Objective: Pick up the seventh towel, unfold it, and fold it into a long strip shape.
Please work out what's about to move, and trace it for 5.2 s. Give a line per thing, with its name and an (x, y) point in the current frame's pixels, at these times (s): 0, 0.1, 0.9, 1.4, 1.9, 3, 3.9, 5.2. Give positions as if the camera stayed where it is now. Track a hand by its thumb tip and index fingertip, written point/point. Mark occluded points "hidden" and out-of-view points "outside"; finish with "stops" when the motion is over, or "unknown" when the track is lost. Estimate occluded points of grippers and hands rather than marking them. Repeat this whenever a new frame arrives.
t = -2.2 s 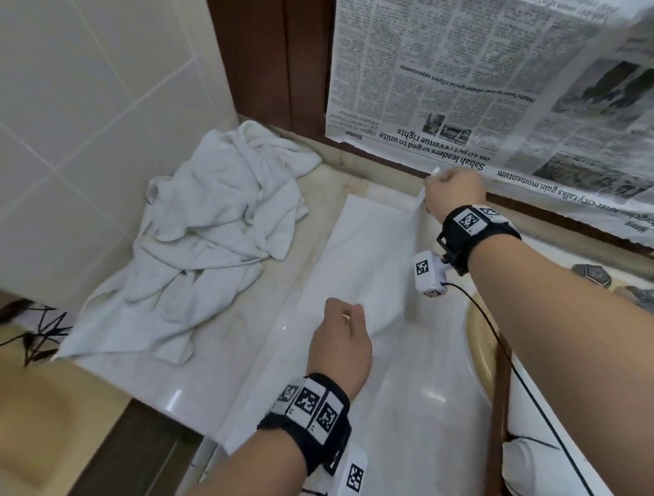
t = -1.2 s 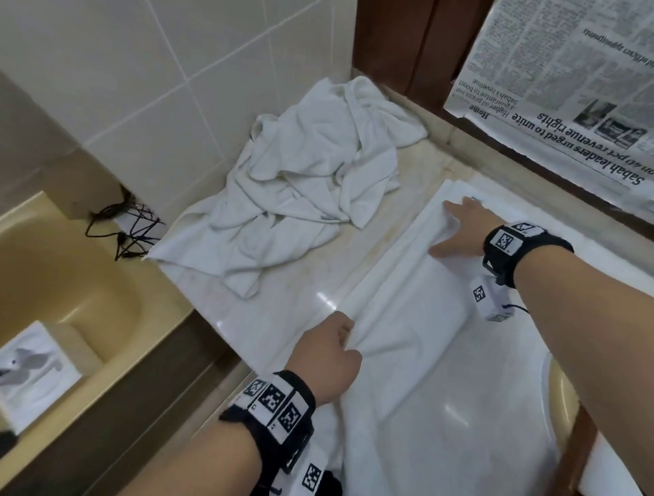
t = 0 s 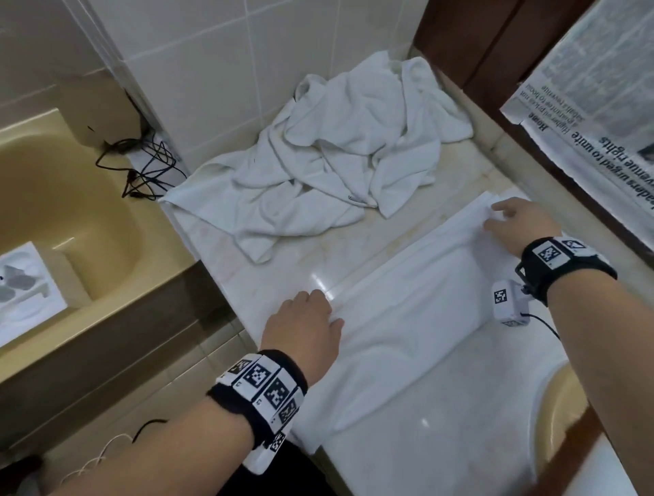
white hand towel: (409, 312) (409, 311) (410, 308) (405, 308) (402, 305) (400, 309) (415, 295) (443, 287)
left hand: (339, 310)/(327, 304) (338, 308)/(326, 309) (325, 306)/(318, 321) (313, 314)/(304, 324) (315, 301)/(307, 302) (385, 351)/(370, 292) (388, 356)/(369, 281) (350, 346)/(327, 316)
right hand: (490, 221)/(495, 208) (502, 217)/(504, 204) (502, 206)/(506, 213) (491, 198)/(497, 203) (489, 196)/(500, 196) (396, 293)/(429, 233) (430, 277)/(452, 219) (375, 365)/(421, 309)

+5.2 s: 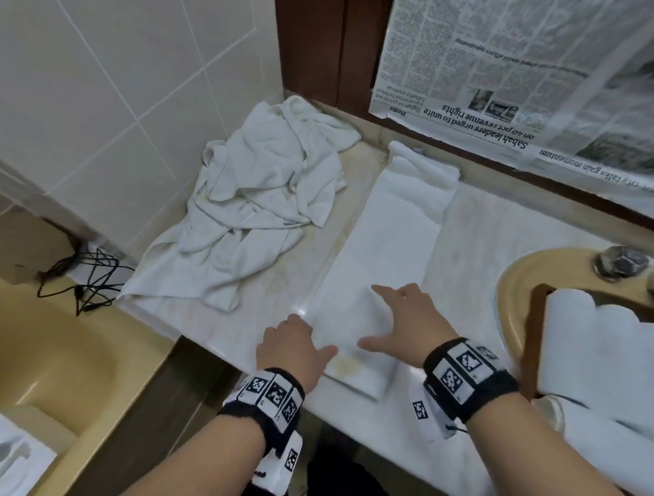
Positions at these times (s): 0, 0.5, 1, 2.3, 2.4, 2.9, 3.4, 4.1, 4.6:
white hand towel: (383, 261) (377, 266) (374, 271) (380, 276) stops
left hand: (335, 342)/(307, 328) (312, 336)/(300, 344) (306, 338)/(293, 344) (331, 271)/(322, 278) (324, 270)/(317, 275) (334, 367)/(329, 317) (358, 375)/(326, 317) (370, 410)/(321, 319) (371, 409)/(321, 317)
right hand: (357, 345)/(376, 286) (373, 401)/(382, 354) (362, 396)/(395, 360) (365, 407)/(387, 366) (365, 408)/(387, 367) (366, 416)/(372, 374) (385, 326)/(389, 301) (369, 233)/(373, 209) (377, 232)/(387, 200)

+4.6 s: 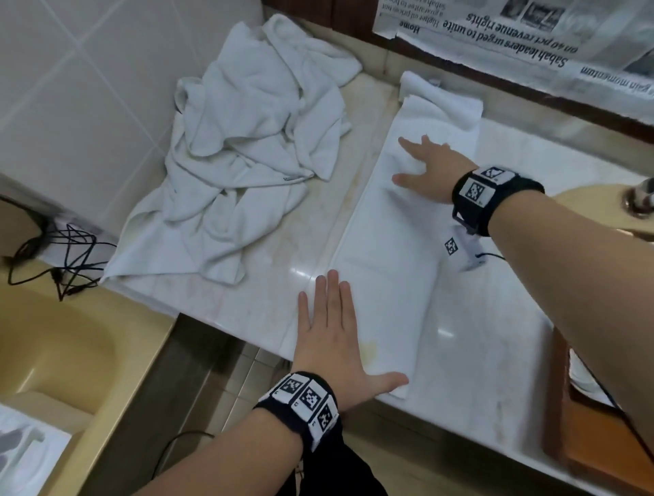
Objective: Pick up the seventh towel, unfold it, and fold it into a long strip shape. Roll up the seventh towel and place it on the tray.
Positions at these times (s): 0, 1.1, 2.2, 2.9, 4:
left hand: (407, 374)/(340, 281) (312, 371)/(327, 350) (319, 351)/(317, 350) (283, 362)/(311, 362) (341, 325)/(325, 324)
right hand: (395, 180)/(403, 141) (384, 404)/(380, 365) (396, 392)/(388, 386) (397, 385)/(380, 382) (403, 358)/(404, 351)

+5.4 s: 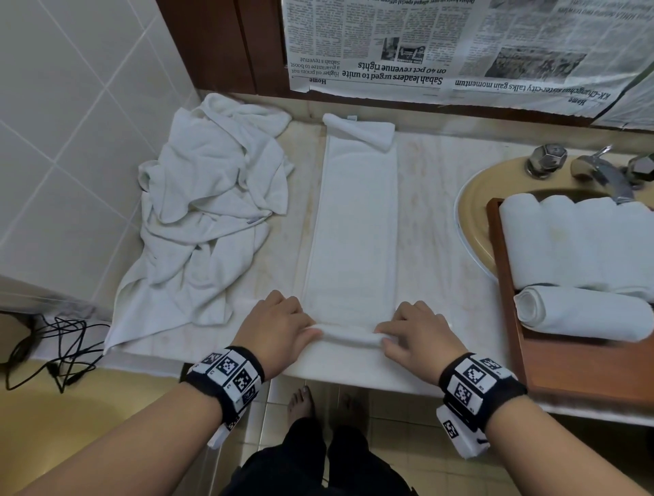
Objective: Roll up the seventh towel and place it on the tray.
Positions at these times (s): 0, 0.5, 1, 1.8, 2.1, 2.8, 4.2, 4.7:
white hand towel: (354, 237) (353, 233) (352, 231) (353, 232) (353, 230) (353, 225) (351, 222) (351, 220)
left hand: (320, 326)/(308, 331) (324, 316)/(317, 314) (319, 340)/(314, 319) (320, 311)/(318, 314) (321, 302)/(311, 304) (324, 323)/(317, 303) (318, 296)/(313, 291) (318, 301)/(316, 282)
right hand: (383, 337)/(372, 332) (384, 329)/(379, 326) (387, 351)/(380, 329) (385, 327)/(380, 321) (390, 320)/(393, 308) (391, 333)/(392, 314) (386, 316)/(380, 302) (381, 312)/(376, 292)

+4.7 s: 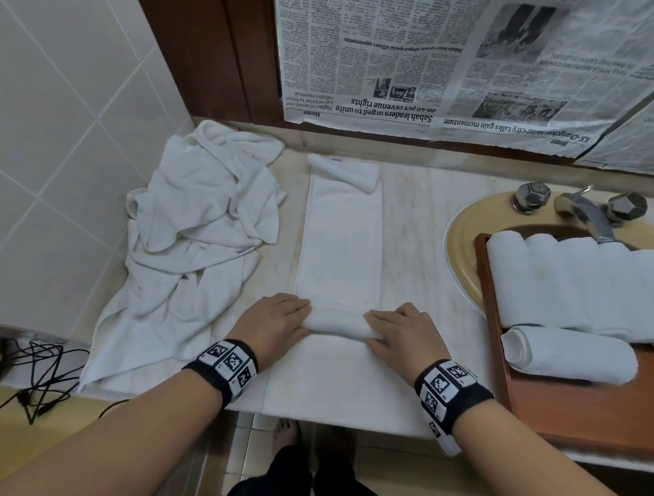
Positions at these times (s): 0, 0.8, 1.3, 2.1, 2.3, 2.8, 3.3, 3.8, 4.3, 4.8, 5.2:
white hand towel: (341, 254) (341, 256) (342, 253) (340, 260) (340, 257) (340, 255) (342, 254) (338, 266) stops
left hand: (306, 335)/(305, 315) (310, 301)/(297, 309) (318, 307)/(304, 309) (305, 310)/(306, 298) (304, 301)/(298, 294) (305, 289)/(298, 279) (310, 326)/(303, 294) (307, 312)/(308, 295) (302, 292)/(278, 317) (306, 288)/(299, 282) (305, 309)/(299, 286)
right hand: (369, 349)/(365, 328) (374, 318)/(381, 314) (368, 345)/(376, 319) (372, 320)/(371, 313) (372, 315)/(375, 315) (376, 303)/(373, 302) (371, 328)/(375, 301) (374, 316)/(373, 310) (372, 299)/(380, 304) (371, 304)/(371, 295) (377, 317)/(370, 295)

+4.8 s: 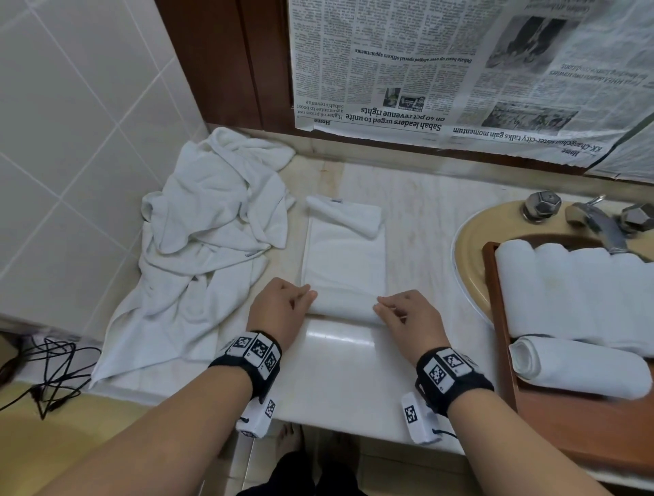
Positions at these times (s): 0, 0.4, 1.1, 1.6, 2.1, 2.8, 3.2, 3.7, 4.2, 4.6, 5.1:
white hand towel: (344, 269) (345, 271) (343, 284) (345, 280) (345, 283) (344, 282) (347, 283) (342, 319) (342, 326) (344, 309) (342, 309)
left hand: (313, 292)/(306, 286) (312, 313)/(306, 290) (305, 303)/(287, 334) (307, 292)/(306, 293) (315, 315)/(307, 288) (311, 285)/(293, 299) (330, 308)/(314, 285) (315, 347)/(306, 323) (315, 348)/(304, 331) stops
right hand: (377, 310)/(377, 300) (383, 323)/(376, 301) (382, 313)/(385, 328) (385, 301)/(380, 299) (377, 323)/(378, 299) (378, 293)/(386, 297) (365, 325)/(374, 290) (370, 363)/(378, 334) (380, 292)/(396, 297) (382, 233)/(389, 227) (368, 368)/(368, 338)

